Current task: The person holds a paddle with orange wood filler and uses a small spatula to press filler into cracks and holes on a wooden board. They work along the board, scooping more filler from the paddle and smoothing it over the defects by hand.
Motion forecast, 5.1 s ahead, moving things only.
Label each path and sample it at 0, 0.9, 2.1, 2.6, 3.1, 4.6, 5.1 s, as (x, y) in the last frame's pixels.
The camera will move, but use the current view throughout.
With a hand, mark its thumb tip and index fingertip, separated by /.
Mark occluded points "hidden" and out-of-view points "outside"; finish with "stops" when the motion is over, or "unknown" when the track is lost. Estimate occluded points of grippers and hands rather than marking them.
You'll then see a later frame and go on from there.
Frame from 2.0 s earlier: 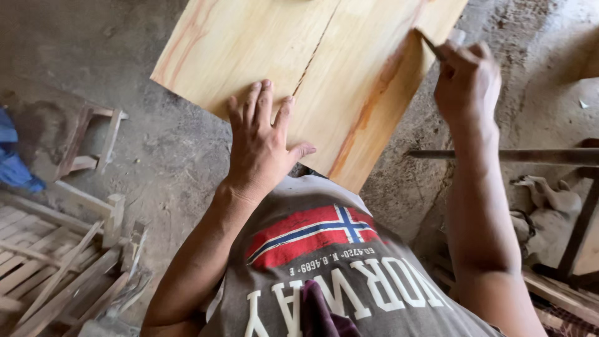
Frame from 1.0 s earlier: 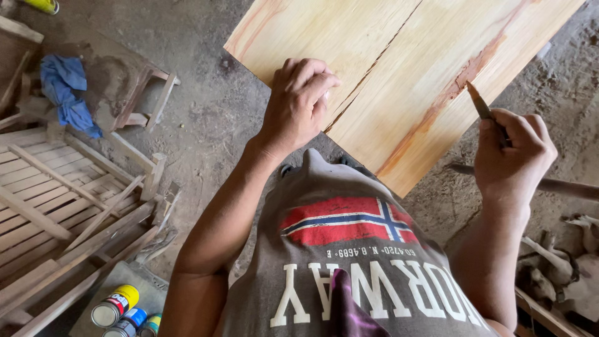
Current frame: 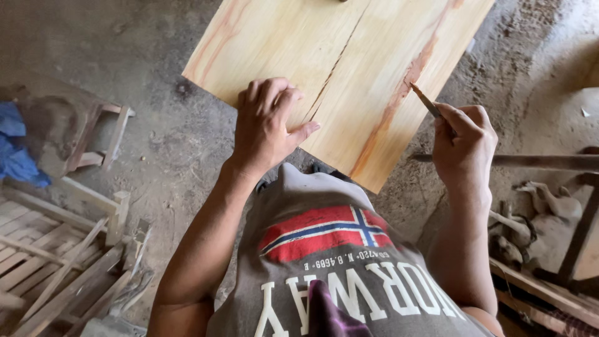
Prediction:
small metal spatula with black handle: (434, 110) (463, 43) outside outside (366, 13) (355, 25) (368, 36)
left hand: (315, 127)/(299, 97) (305, 117)/(251, 103) (310, 124)/(298, 133) (309, 124)/(299, 136) (312, 124)/(303, 134) (314, 124)/(306, 134) (316, 124)/(309, 139)
right hand: (442, 120)/(440, 107) (471, 47)/(466, 41) outside (362, 0)/(349, 11) (355, 29)/(342, 40) (342, 34)/(326, 51) (345, 52)/(336, 46)

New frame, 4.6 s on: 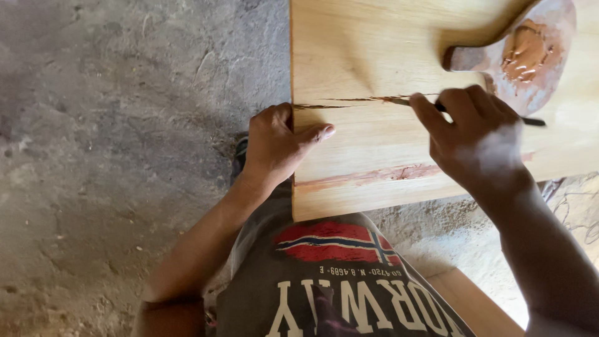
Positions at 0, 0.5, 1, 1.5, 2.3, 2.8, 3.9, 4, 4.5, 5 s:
small metal spatula with black handle: (449, 110) (440, 126) (458, 103) (462, 106) (509, 104) (467, 193) (418, 192) (426, 192) (384, 199) (412, 196)
left hand: (330, 128)/(312, 126) (331, 130)/(309, 132) (331, 131)/(312, 132) (329, 129)/(317, 128) (331, 129)/(319, 125) (318, 137)/(310, 133) (321, 134)/(310, 118) (323, 134)/(311, 109) (324, 133)/(309, 107) (319, 128)/(297, 103)
right hand: (433, 102)/(411, 96) (414, 115)/(414, 103) (442, 96)/(431, 100) (451, 103)/(432, 97) (507, 107)/(488, 101) (474, 199)/(473, 188) (425, 199)/(417, 188) (432, 201)/(428, 191) (385, 216)/(385, 200) (414, 207)/(415, 190)

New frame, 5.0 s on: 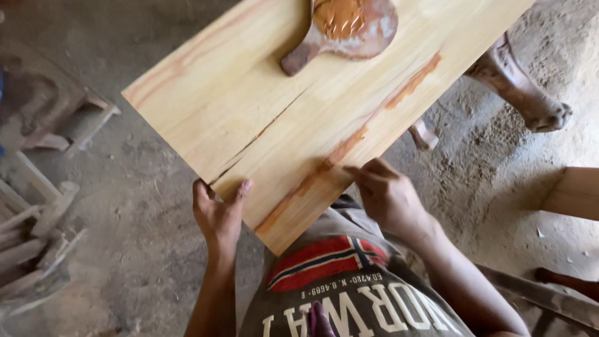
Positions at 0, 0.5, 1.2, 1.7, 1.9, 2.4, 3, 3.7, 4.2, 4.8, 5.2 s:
small metal spatula with black handle: (354, 171) (375, 116) (433, 4) (415, 10) (413, 11) (410, 16) (402, 17) (406, 18) (420, 17) (585, 69) outside
wooden paddle with orange filler: (344, 23) (344, 23) (344, 23) (344, 23) (344, 23) (344, 23) (344, 23) (344, 23) (331, 23) (362, 30) (551, 31)
left hand: (247, 180)/(221, 177) (245, 171)/(197, 148) (322, 93)/(315, 48) (312, 96)/(300, 60) (305, 93)/(289, 64) (295, 98)/(281, 71) (292, 96)/(277, 70) (298, 94)/(282, 66) (283, 77)/(265, 57) (320, 94)/(304, 87) (491, 89)/(481, 83)
right hand: (364, 178)/(350, 165) (388, 129)/(375, 114) (439, 1)/(440, 5) (420, 16)/(423, 18) (417, 17)/(420, 19) (414, 21)/(417, 21) (407, 23)/(411, 23) (409, 23)/(413, 23) (425, 22)/(427, 23) (582, 77)/(588, 72) outside

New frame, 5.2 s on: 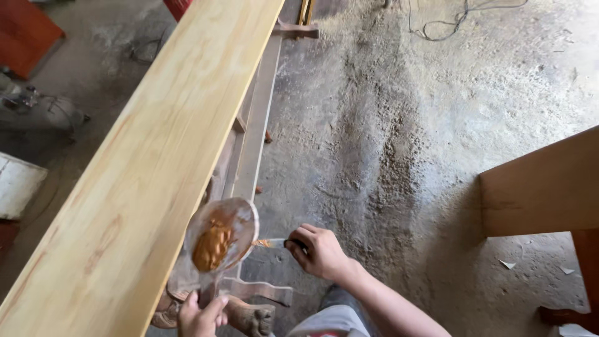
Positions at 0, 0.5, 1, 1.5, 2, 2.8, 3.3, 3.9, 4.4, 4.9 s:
small metal spatula with black handle: (285, 243) (354, 234) (359, 234) (357, 231) (367, 48) outside outside (333, 188) (364, 201) (356, 223)
wooden paddle with orange filler: (221, 240) (272, 218) (295, 213) (294, 213) (284, 208) (262, 213) (263, 212) (257, 216) (280, 205) (285, 223)
left hand: (223, 297)/(216, 293) (262, 275)/(255, 273) (280, 268)/(273, 264) (280, 269)/(274, 263) (276, 265)/(268, 262) (262, 270)/(253, 271) (262, 264)/(253, 264) (260, 259)/(253, 262) (277, 246)/(270, 248) (279, 271)/(273, 273)
right hand: (291, 245)/(293, 242) (358, 236)/(358, 235) (363, 236)/(363, 234) (361, 235)/(361, 232) (381, 50)/outside outside outside (337, 186)/(327, 169) (368, 202)/(362, 188) (361, 225)/(355, 207)

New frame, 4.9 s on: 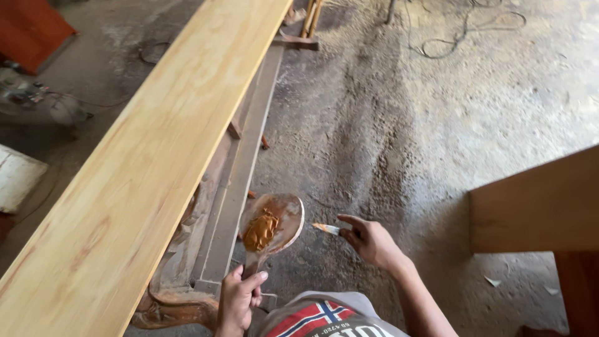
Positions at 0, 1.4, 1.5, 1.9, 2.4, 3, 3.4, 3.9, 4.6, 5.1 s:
small metal spatula with black handle: (339, 231) (356, 236) (358, 236) (356, 247) (361, 248) (336, 242) (302, 249) (228, 293) (188, 301) outside
wooden paddle with orange filler: (271, 227) (276, 219) (279, 219) (289, 225) (289, 222) (261, 242) (208, 282) outside outside outside
left hand: (263, 274)/(257, 275) (270, 269)/(264, 268) (271, 269)/(265, 266) (277, 277)/(271, 269) (278, 272)/(273, 268) (259, 296)/(249, 297) outside outside outside outside
right hand: (344, 233)/(340, 216) (359, 238)/(356, 219) (360, 239)/(358, 220) (360, 251)/(360, 231) (364, 252)/(362, 231) (342, 246)/(338, 228) (308, 253)/(302, 239) (236, 298)/(228, 288) (194, 306)/(183, 294) outside

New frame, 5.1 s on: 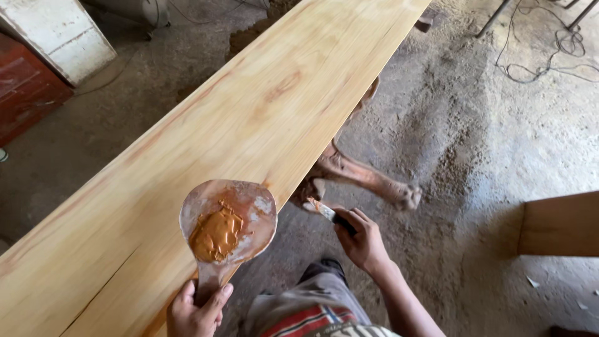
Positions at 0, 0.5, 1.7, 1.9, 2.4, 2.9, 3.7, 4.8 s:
small metal spatula with black handle: (333, 216) (306, 266) outside (169, 336) (90, 331) (115, 323) outside outside
wooden paddle with orange filler: (226, 227) (200, 289) outside outside (58, 250) (86, 247) (95, 225) (118, 236)
left hand: (227, 288)/(216, 294) outside outside outside (59, 286)/(42, 281) (83, 280)/(61, 281) (98, 276)/(69, 282) (107, 268)/(94, 265)
right hand: (340, 228)/(337, 211) (317, 279)/(310, 270) outside outside (110, 326)/(83, 332) (132, 320)/(111, 320) outside/(147, 336) outside

